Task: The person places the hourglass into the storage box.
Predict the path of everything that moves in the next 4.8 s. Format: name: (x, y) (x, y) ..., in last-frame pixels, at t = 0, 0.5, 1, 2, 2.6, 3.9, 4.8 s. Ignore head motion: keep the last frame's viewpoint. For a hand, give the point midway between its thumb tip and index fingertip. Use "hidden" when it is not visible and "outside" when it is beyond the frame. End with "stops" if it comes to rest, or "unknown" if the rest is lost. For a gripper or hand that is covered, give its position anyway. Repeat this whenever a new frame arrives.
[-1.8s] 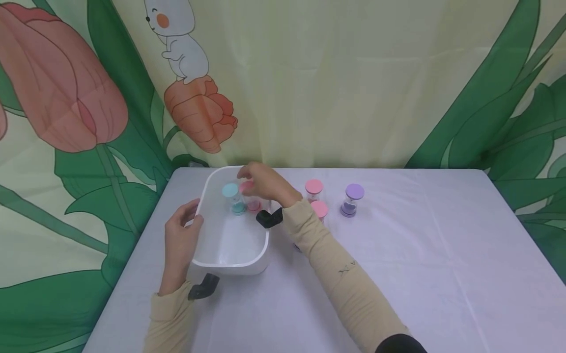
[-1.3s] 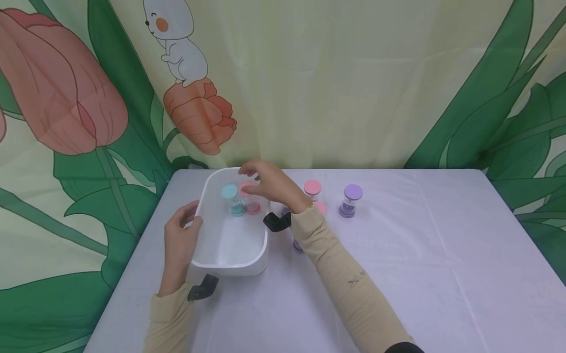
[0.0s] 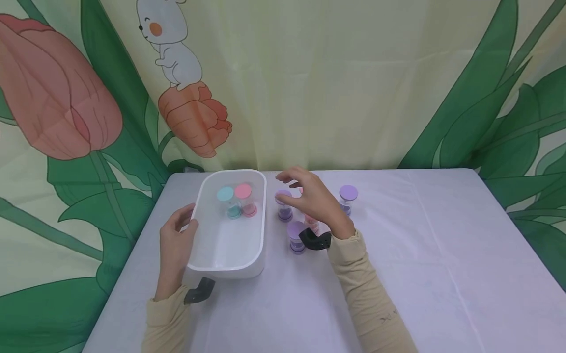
pink hourglass: (311, 222) (311, 222) (311, 222) (314, 220) (314, 219) (312, 208) (304, 198)
right hand: (279, 190) (292, 197) (304, 202) (309, 212) (310, 213) (308, 200) (299, 189)

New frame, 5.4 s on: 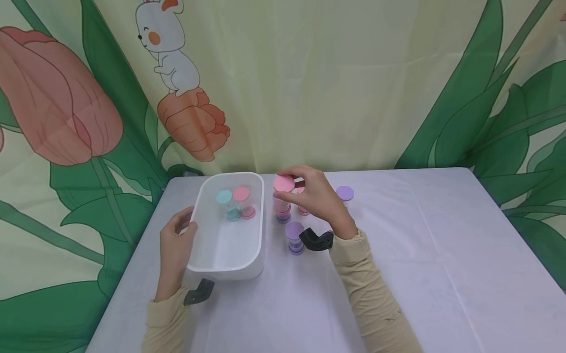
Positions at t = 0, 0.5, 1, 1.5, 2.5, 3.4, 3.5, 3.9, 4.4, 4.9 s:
pink hourglass: (283, 195) (273, 191) (261, 188) (247, 190) (234, 198) (226, 209) (225, 210) (223, 215) (224, 218) (225, 221)
right hand: (280, 187) (267, 183) (254, 180) (240, 181) (225, 189) (215, 201) (215, 202) (212, 207) (214, 211) (219, 215)

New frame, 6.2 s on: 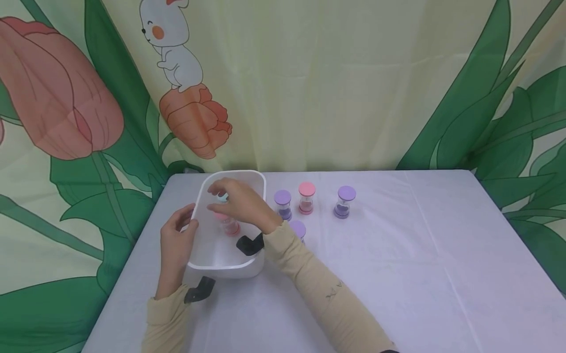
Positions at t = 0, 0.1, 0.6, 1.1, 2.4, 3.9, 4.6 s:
right hand: (211, 202) (211, 201) (218, 202) (237, 204) (278, 217) (290, 235) (288, 231)

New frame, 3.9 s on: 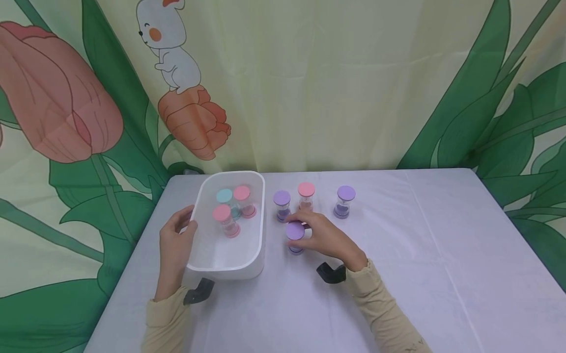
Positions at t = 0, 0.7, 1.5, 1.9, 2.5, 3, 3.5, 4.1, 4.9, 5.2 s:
purple hourglass: (295, 238) (292, 234) (285, 219) (281, 212) (275, 202) (269, 196) (258, 197) (245, 197) (238, 203) (238, 206)
right hand: (289, 235) (287, 231) (279, 217) (274, 209) (268, 199) (261, 192) (248, 193) (236, 192) (229, 196) (228, 200)

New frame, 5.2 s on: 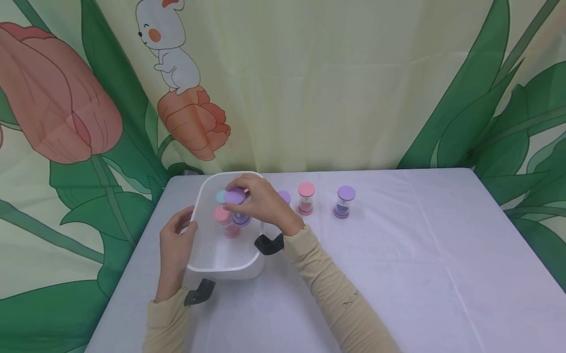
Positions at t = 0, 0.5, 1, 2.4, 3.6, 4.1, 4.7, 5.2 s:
purple hourglass: (238, 207) (238, 209) (240, 211) (243, 215) stops
right hand: (228, 201) (227, 203) (230, 205) (236, 213) (239, 206) (244, 199) (263, 194) (280, 190)

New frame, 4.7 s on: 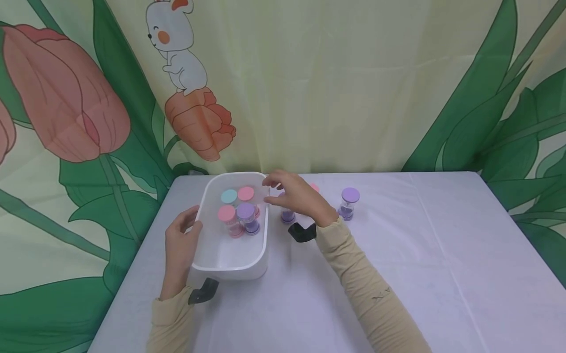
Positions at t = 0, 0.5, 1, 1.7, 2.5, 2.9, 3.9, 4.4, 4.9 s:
pink hourglass: (313, 192) (313, 192) (313, 192) (311, 200) (308, 198) (308, 189) (304, 177) (293, 174) (280, 176)
right hand: (267, 194) (284, 191) (297, 191) (306, 192) (305, 188) (304, 181) (296, 168) (285, 164) (272, 164)

